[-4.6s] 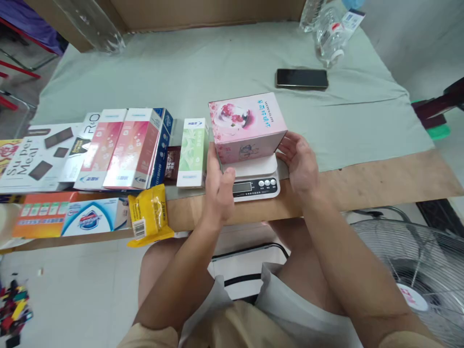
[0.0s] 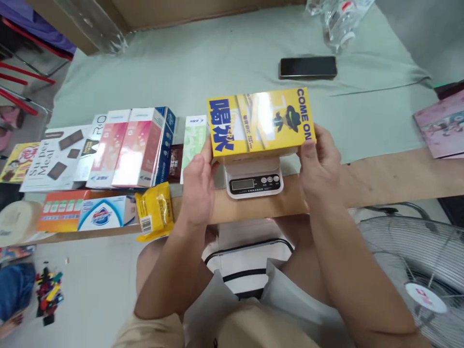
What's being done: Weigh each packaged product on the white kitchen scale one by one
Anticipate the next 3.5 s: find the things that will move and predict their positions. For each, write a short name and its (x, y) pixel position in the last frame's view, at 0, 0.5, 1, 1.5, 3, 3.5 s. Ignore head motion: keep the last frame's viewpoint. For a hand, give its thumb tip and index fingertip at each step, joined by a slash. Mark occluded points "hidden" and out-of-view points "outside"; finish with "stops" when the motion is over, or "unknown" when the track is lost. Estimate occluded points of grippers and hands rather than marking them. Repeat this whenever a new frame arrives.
yellow COME ON box: (261, 122) (260, 122) (297, 103) outside (456, 166) (456, 166)
left hand: (200, 148)/(233, 135) (188, 157)/(201, 139) (266, 148)/(263, 110) outside unknown
right hand: (306, 142)/(302, 124) (334, 139)/(316, 128) unknown

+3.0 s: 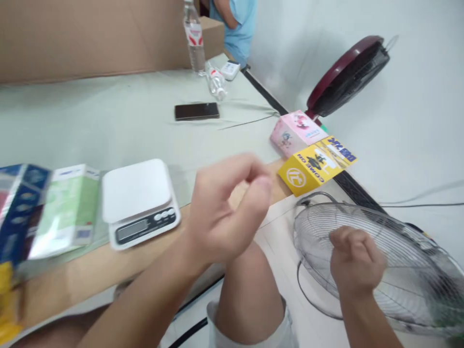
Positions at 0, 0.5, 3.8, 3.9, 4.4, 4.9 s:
white Super Meal box: outside outside (90, 169) (118, 145) (252, 140) (256, 152)

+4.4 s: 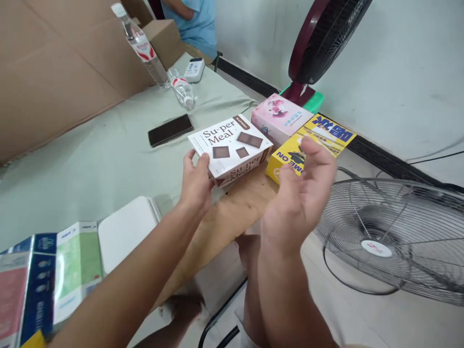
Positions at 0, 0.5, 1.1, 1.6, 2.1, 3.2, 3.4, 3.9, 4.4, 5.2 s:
yellow COME ON box: (313, 145) (313, 145) (299, 150) (295, 149) (303, 156) stops
white Super Meal box: (231, 147) (239, 159) stops
left hand: (207, 157)/(200, 150) (255, 123)/(248, 97) (275, 116)/(272, 99) (274, 115)/(270, 102) (255, 84)/(253, 77) (208, 195)/(199, 189) (119, 293)/(65, 329) unknown
right hand: (287, 171)/(300, 146) (328, 160)/(351, 142) (293, 160)/(320, 142) (289, 160)/(317, 143) (313, 160)/(328, 143) (234, 195)/(247, 229) (171, 231)/(206, 257) outside outside outside

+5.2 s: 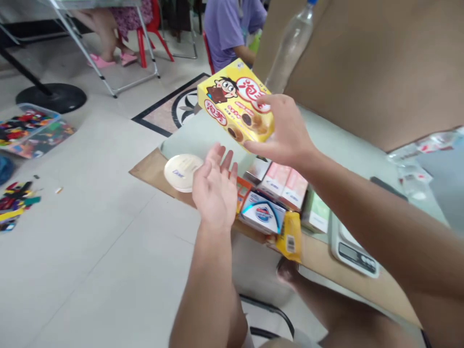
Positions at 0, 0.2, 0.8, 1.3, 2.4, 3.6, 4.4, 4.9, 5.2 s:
yellow cartoon puff snack box: (236, 102) (288, 142) (400, 229) (439, 253) (458, 308) stops
round cream Dove jar: (183, 173) (183, 173) (183, 173) (183, 173) (183, 173) (183, 173) (186, 169) (186, 136) (428, 216)
left hand: (207, 158)/(221, 142) (337, 199)/(320, 169) (390, 239)/(366, 215) (442, 267)/(417, 228) outside/(451, 307) (422, 257)/(406, 272) unknown

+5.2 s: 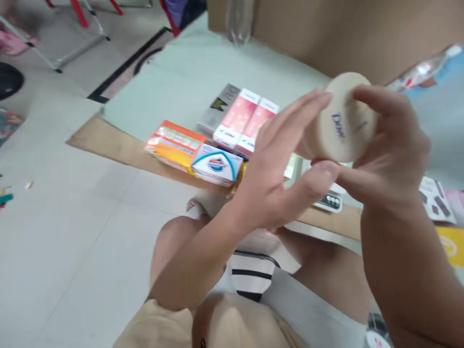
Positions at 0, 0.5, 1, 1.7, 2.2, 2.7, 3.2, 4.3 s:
round cream Dove jar: (344, 118) (372, 164) (365, 161) (356, 160) outside (441, 165) (435, 171) (435, 171)
left hand: (335, 156)/(336, 103) (371, 174)/(359, 153) (366, 179)/(349, 141) (358, 174)/(353, 150) outside (445, 173)/(448, 161) (461, 167)/(456, 164) (237, 137)/(224, 141)
right hand: (309, 159)/(343, 96) (343, 177)/(365, 159) (374, 181)/(379, 165) (425, 190)/(420, 178) (453, 191)/(443, 183) (431, 190)/(421, 185) outside (288, 163)/(315, 181)

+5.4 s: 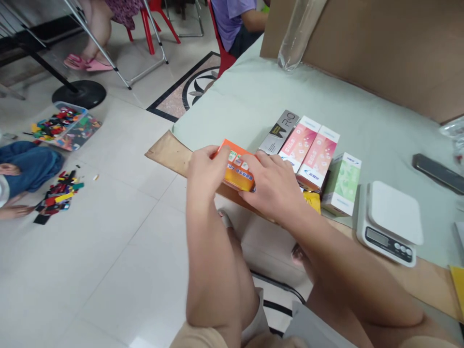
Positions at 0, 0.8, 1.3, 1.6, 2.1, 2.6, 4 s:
orange soap box: (237, 166) outside (448, 212) (449, 213) (449, 212) (452, 212) outside
left hand: (226, 151)/(224, 163) outside/(456, 190) unknown
right hand: (246, 188)/(241, 162) (454, 250)/outside (448, 240)/outside outside outside outside outside

